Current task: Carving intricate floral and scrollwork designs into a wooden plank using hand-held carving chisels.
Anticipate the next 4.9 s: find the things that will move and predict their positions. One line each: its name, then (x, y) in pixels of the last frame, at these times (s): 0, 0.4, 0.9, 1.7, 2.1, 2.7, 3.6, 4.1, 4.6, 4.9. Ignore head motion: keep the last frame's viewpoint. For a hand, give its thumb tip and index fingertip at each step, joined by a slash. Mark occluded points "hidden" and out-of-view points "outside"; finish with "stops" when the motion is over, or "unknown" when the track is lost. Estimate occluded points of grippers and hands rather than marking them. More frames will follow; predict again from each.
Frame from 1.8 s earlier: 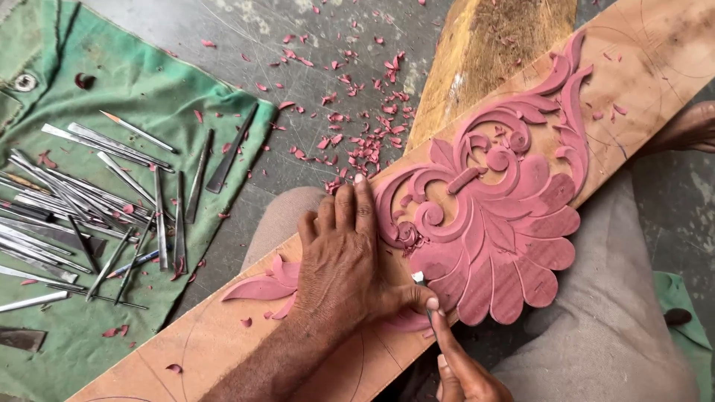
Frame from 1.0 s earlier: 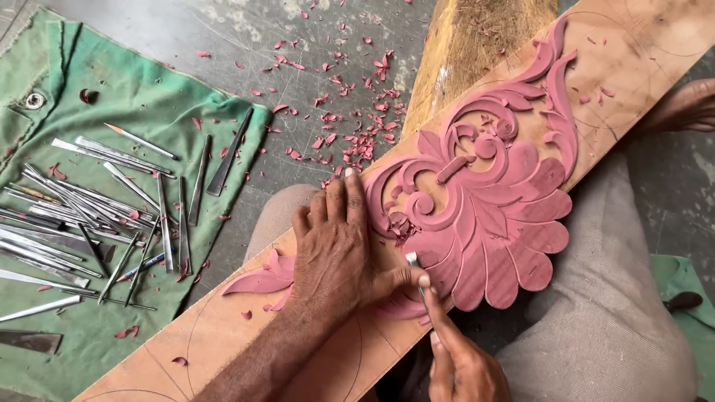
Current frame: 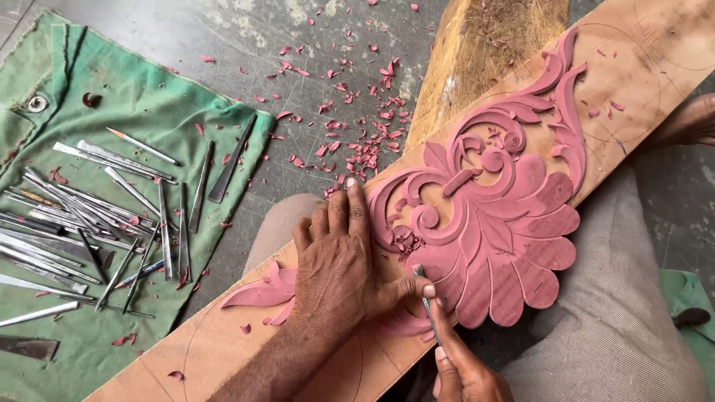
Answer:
steel carving chisel with brass ferrule and dark handle: (431, 320) (433, 320) (433, 315) (431, 310) (450, 331) (429, 331) (422, 317) (423, 314) (423, 303) (422, 314)
left hand: (435, 293)/(346, 185) (434, 295)/(346, 185) (435, 290)/(344, 183) (432, 286)/(339, 186) (400, 254)/(340, 186) (427, 316)/(343, 186) (422, 296)/(344, 185) (424, 291)/(343, 185) stops
right hand: (442, 347)/(433, 298) (442, 344)/(433, 298) (443, 340)/(437, 292) (441, 336)/(436, 288) (453, 366)/(461, 313) (434, 358)/(430, 316) (421, 341)/(421, 293) (421, 344)/(423, 298) (418, 334)/(423, 288) (419, 346)/(423, 295)

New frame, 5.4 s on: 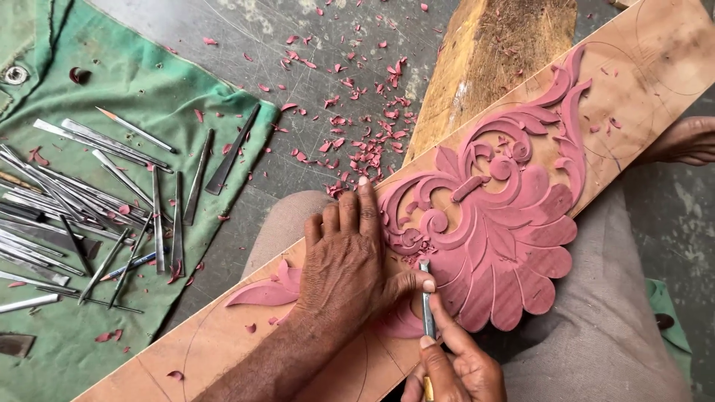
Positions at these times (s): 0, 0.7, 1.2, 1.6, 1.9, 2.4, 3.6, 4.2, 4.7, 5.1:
steel carving chisel with brass ferrule and dark handle: (429, 316) (435, 311) (436, 304) (444, 302) (479, 321) (426, 332) (421, 322) (424, 317) (426, 313) (427, 311)
left hand: (441, 291)/(362, 183) (444, 286)/(357, 183) (445, 283)/(355, 181) (441, 269)/(357, 186) (453, 289)/(382, 158) (432, 315)/(363, 173) (432, 301)/(367, 171) (436, 292)/(366, 170) stops
right hand: (424, 339)/(429, 292) (428, 328)/(434, 286) (432, 319)/(436, 279) (445, 320)/(465, 274) (476, 353)/(489, 298) (428, 362)/(430, 316) (421, 352)/(425, 301) (418, 341)/(427, 292) (420, 342)/(428, 293) (424, 335)/(432, 290)

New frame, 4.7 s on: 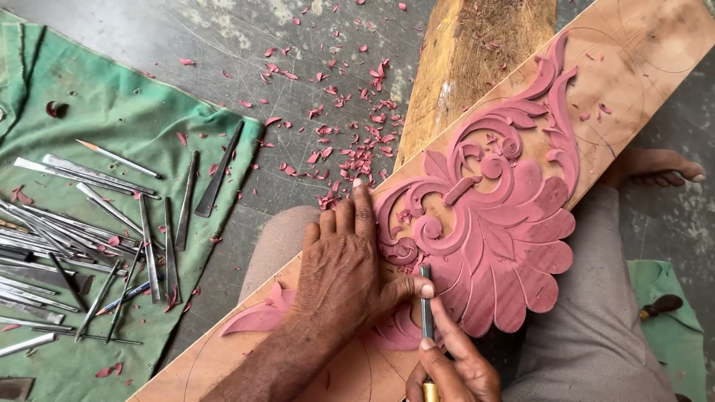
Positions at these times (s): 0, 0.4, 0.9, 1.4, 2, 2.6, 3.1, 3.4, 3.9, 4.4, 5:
steel carving chisel with brass ferrule and dark handle: (428, 319) (429, 317) (433, 308) (424, 336) (424, 334) (420, 330) (425, 326) (429, 324) (430, 321) (462, 315) (435, 340)
left hand: (437, 302)/(351, 186) (438, 301)/(350, 186) (440, 284)/(349, 184) (435, 331)/(352, 186) (434, 315)/(353, 183) (433, 310)/(348, 185) (436, 307)/(346, 186) (438, 307)/(347, 186) (439, 303)/(344, 188) (434, 322)/(347, 189) (431, 332)/(347, 185)
right hand: (423, 349)/(428, 298) (427, 342)/(431, 294) (435, 331)/(437, 285) (428, 371)/(427, 319) (427, 363)/(426, 313) (425, 360)/(426, 307) (424, 350)/(427, 300) (426, 352)/(429, 302) (428, 344)/(430, 295) (455, 347)/(460, 293) (437, 373)/(437, 326)

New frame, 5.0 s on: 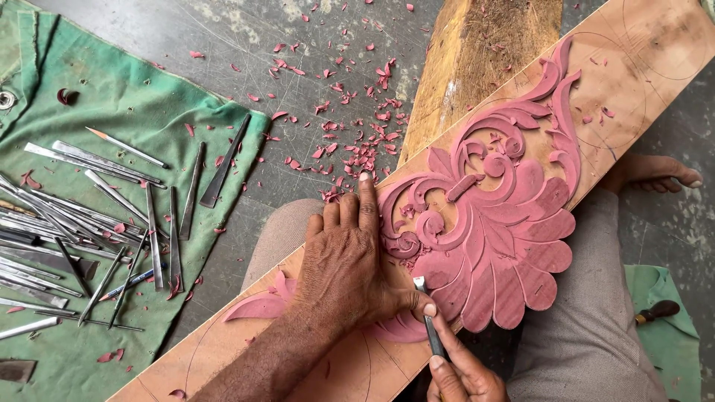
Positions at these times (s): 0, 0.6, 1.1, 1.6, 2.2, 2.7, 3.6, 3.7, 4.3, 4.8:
steel carving chisel with brass ferrule and dark handle: (432, 334) (432, 328) (431, 324) (429, 331) (429, 326) (430, 323) (436, 322) (440, 323) (440, 317) (443, 312)
left hand: (432, 324)/(355, 176) (433, 312)/(360, 180) (432, 301)/(360, 180) (431, 305)/(360, 181) (429, 293)/(357, 181) (431, 292)/(359, 179) (432, 288)/(360, 181) (432, 286)/(359, 179) (434, 284)/(358, 177) (438, 281)/(359, 177)
right hand: (433, 366)/(434, 320) (436, 353)/(432, 310) (430, 351)/(433, 312) (430, 355)/(434, 310) (425, 358)/(429, 312) (427, 355)/(434, 305) (435, 355)/(444, 299) (434, 356)/(444, 299) (437, 345)/(445, 292) (444, 338)/(450, 288)

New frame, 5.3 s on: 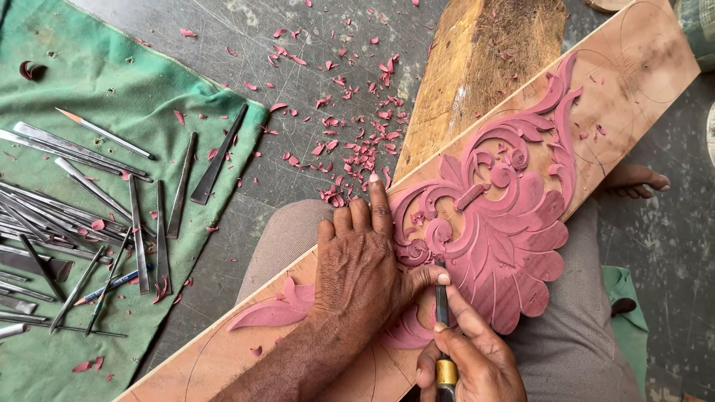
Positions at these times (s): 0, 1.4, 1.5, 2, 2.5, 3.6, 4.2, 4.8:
steel carving chisel with brass ferrule and dark handle: (441, 307) (440, 332) (429, 334) (414, 334) (419, 326) (421, 312) (423, 314) (426, 319)
left hand: (453, 286)/(368, 180) (428, 238)/(367, 183) (443, 269)/(372, 182) (446, 327)/(383, 177) (446, 313)/(381, 177) (448, 305)/(380, 177) stops
right hand: (443, 333)/(442, 289) (436, 361)/(449, 308) (426, 363)/(436, 307) (413, 368)/(421, 316) (413, 350)/(421, 300) (414, 341)/(420, 291) (415, 340)/(422, 291) (421, 342)/(426, 290)

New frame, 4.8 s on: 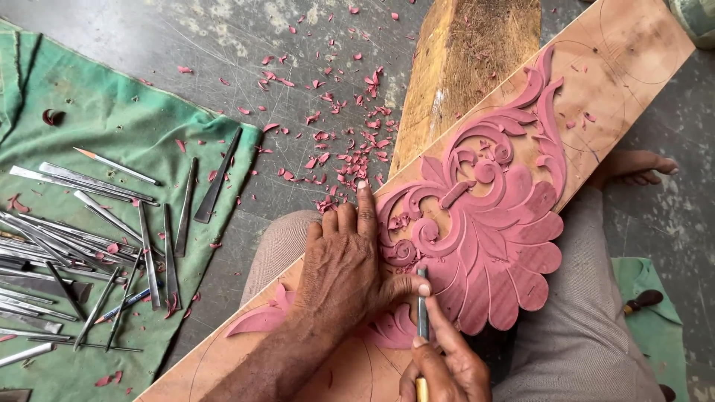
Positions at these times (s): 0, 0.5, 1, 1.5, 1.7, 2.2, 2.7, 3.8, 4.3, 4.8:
steel carving chisel with brass ferrule and dark handle: (422, 318) (424, 314) (427, 309) (427, 310) (459, 312) (418, 329) (418, 315) (411, 323) (416, 313) (412, 329)
left hand: (432, 302)/(355, 185) (434, 299)/(354, 187) (437, 292)/(350, 187) (438, 287)/(347, 186) (429, 286)/(350, 184) (429, 314)/(358, 181) (430, 304)/(357, 182) (426, 302)/(356, 180) (430, 300)/(351, 183) (427, 318)/(353, 179)
right hand: (417, 341)/(422, 290) (419, 339)/(424, 290) (422, 331)/(425, 287) (427, 330)/(426, 288) (450, 345)/(455, 293) (420, 362)/(422, 313) (415, 348)/(417, 298) (411, 353)/(415, 300) (413, 341)/(417, 292) (413, 366)/(420, 314)

